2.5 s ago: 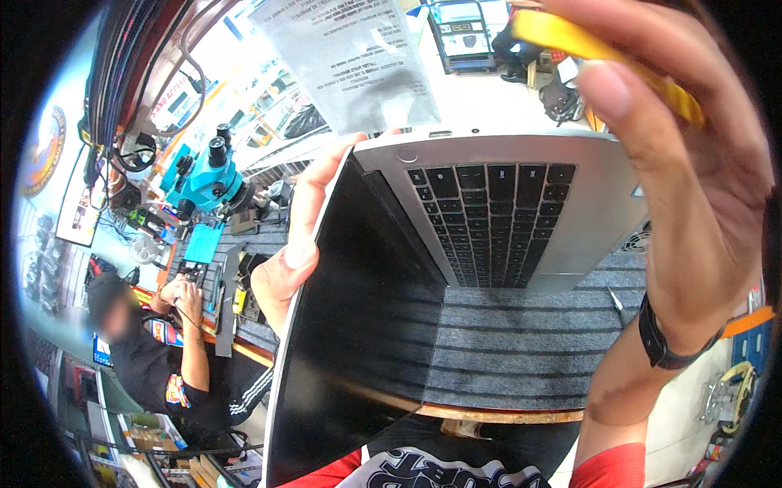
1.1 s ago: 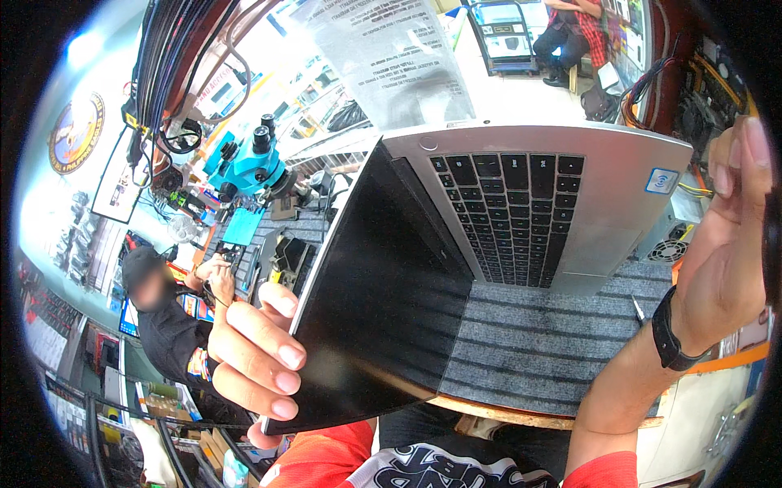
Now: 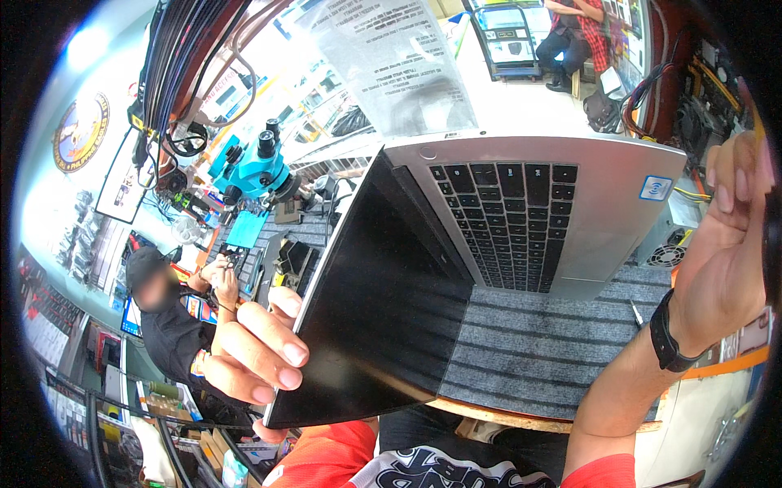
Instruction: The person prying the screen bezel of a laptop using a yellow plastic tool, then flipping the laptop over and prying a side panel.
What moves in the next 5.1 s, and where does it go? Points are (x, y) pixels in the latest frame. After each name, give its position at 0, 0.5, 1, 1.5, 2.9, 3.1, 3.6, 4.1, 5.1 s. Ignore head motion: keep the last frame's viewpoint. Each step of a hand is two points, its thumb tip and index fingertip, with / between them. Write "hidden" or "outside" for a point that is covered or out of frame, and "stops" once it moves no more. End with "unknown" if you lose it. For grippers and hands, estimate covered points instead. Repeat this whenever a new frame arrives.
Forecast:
silver laptop: (458, 250) (458, 249) (457, 248) (445, 249) (445, 229) (446, 230) (433, 228) (420, 230) (435, 299)
yellow plastic pry tool: hidden hidden hidden (659, 96) (331, 152) (332, 153) (324, 157) (302, 168) (562, 362)
left hand: (277, 445)/(257, 399) (277, 443)/(260, 396) (261, 441)/(260, 396) (294, 206)/(344, 154) (365, 203)/(436, 136) (369, 202)/(433, 137) (361, 217)/(412, 129) (352, 222)/(403, 124) (451, 182)/(438, 61)

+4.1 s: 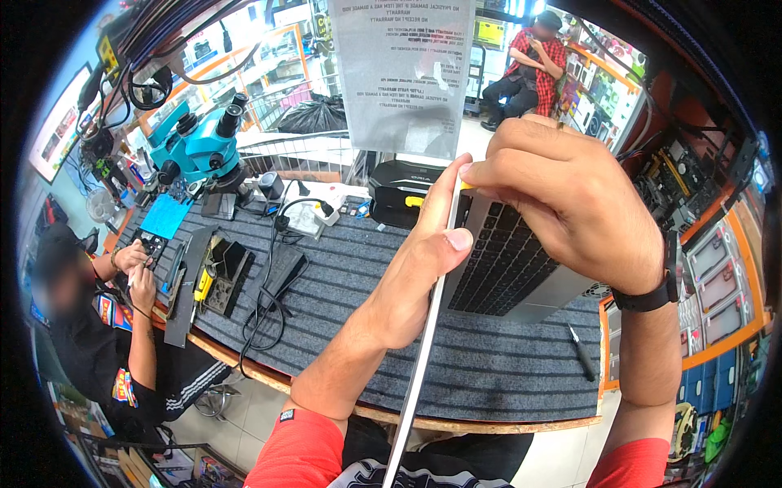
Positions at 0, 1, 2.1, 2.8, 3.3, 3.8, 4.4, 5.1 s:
silver laptop: (489, 262) (499, 324) (484, 292) (460, 284) (452, 270) (458, 293) (528, 320) (620, 261)
yellow plastic pry tool: (467, 185) (525, 373) (542, 403) stops
left hand: (467, 250)/(469, 156) (589, 241)/(556, 132) (419, 427)/(399, 358) (378, 355)/(375, 345) (347, 323)/(350, 316) (344, 305)/(345, 285) (457, 412)/(482, 413) outside/(348, 465)
right hand: (500, 192)/(482, 174) (531, 370)/(530, 361) (628, 274)/(612, 238) (606, 314)/(571, 290) (621, 229)/(583, 190) (438, 187)/(450, 167) (619, 219)/(611, 210) (636, 318)/(620, 295)

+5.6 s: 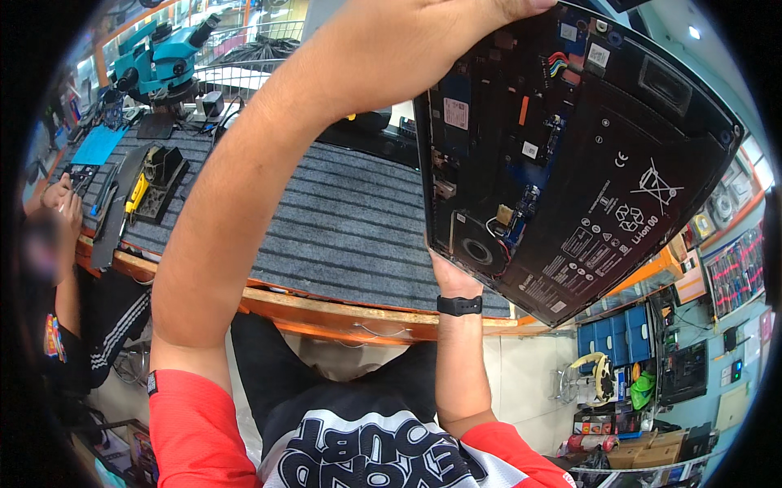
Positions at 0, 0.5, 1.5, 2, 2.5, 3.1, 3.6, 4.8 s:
silver laptop: (562, 159) (527, 155) (497, 197) (498, 206) (502, 210) (476, 200) (486, 194) (478, 150)
left hand: outside/(555, 24) outside/(513, 8) (549, 20)/(514, 41) (579, 49)/(537, 72) (585, 66)/(546, 89) (542, 68)/(507, 85) (546, 76)/(529, 81) (503, 316)/(519, 175)
right hand: (492, 222)/(474, 199) (460, 233)/(445, 216) (472, 247)/(460, 238) (481, 245)/(470, 236) (490, 236)/(479, 229) (488, 225)/(477, 220) (488, 214)/(477, 210) (473, 275)/(476, 262)

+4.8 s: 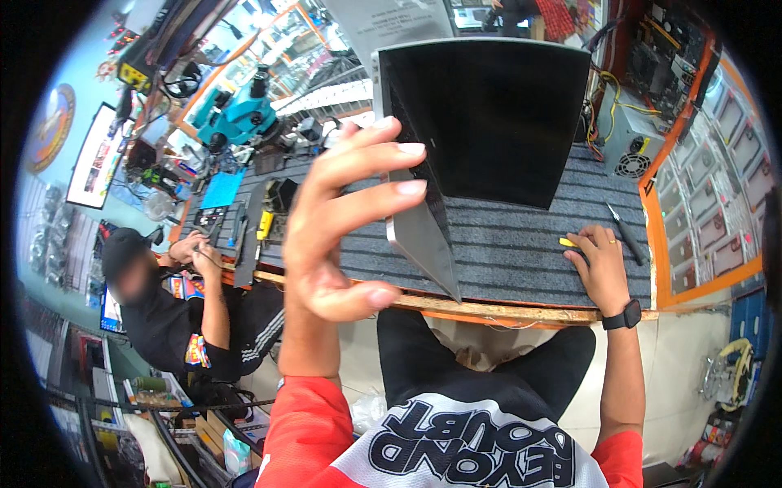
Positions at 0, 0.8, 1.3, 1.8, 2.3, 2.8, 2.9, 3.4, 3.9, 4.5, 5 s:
silver laptop: (458, 146) (459, 135) (448, 149) (455, 135) (443, 129) (443, 129) (443, 129) (451, 130) stops
yellow plastic pry tool: (568, 243) (606, 110) (621, 181) (613, 227) (677, 154) (633, 240) (684, 247) (661, 72) (656, 77) (664, 73) (664, 72)
left hand: (396, 311)/(406, 189) (473, 275)/(357, 174) (310, 211)/(294, 161) (258, 241)/(230, 203) (610, 236)/(591, 99) (613, 281)/(612, 217) (611, 289)/(609, 237) (628, 206)/(598, 100) (628, 203)/(600, 104) (621, 201)/(603, 104) unknown
right hand: (572, 255)/(574, 240) (581, 113)/(580, 93) (582, 161)/(593, 177) (563, 211)/(586, 209) (675, 156)/(653, 142) (638, 260)/(652, 222) (634, 283)/(680, 179) (643, 74)/(629, 74) (640, 84)/(625, 86) (647, 79)/(634, 87) (642, 87)/(628, 81)

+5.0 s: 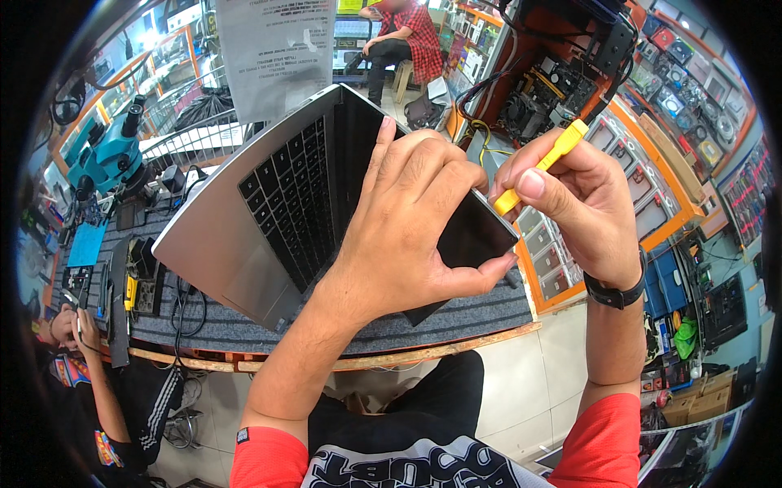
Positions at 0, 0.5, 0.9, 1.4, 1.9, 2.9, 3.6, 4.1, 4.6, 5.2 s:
yellow plastic pry tool: (542, 165) (543, 165) (543, 165) (541, 164) (539, 159) (550, 272) (550, 278) stops

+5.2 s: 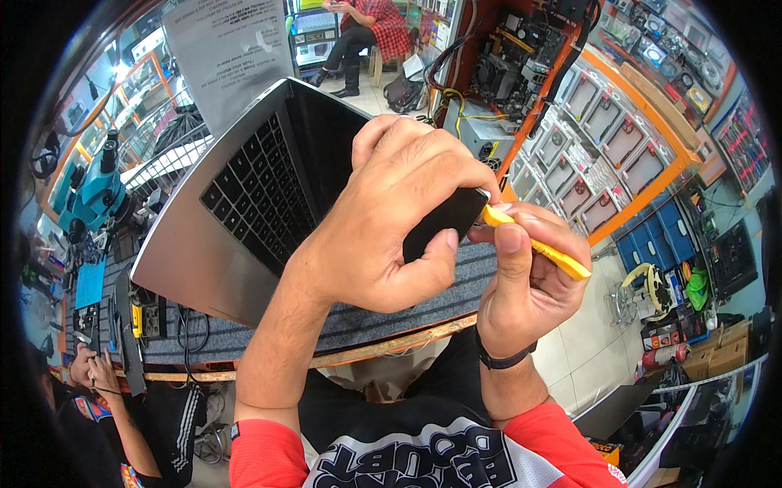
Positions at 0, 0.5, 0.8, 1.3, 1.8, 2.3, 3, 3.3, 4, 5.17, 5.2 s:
silver laptop: (299, 195) (299, 198) (299, 199) (284, 199) (276, 201) (282, 192) (285, 195) (284, 196) (304, 185) (288, 186) (288, 186)
yellow plastic pry tool: (536, 245) (529, 250) (517, 260) (582, 115) (321, 43) (320, 40) (308, 41) (309, 47) (297, 21) (306, 79) (306, 80)
left hand: (451, 250)/(471, 194) (450, 254)/(473, 190) (451, 251)/(472, 191) (468, 222)/(464, 145) (429, 192)/(396, 109) (445, 191)/(405, 121) (444, 193)/(398, 122) (443, 188)/(395, 121) (274, 97)/(282, 96) (486, 235)/(456, 165) (486, 235)/(456, 164)
right hand: (502, 234)/(527, 221) (498, 241)/(519, 228) (478, 249)/(509, 237) (566, 120)/(568, 85) (300, 62)/(308, 61) (299, 59)/(308, 58) (292, 69)/(301, 63) (295, 68)/(301, 63) (265, 75)/(274, 58) (310, 73)/(303, 72) (311, 73)/(303, 73)

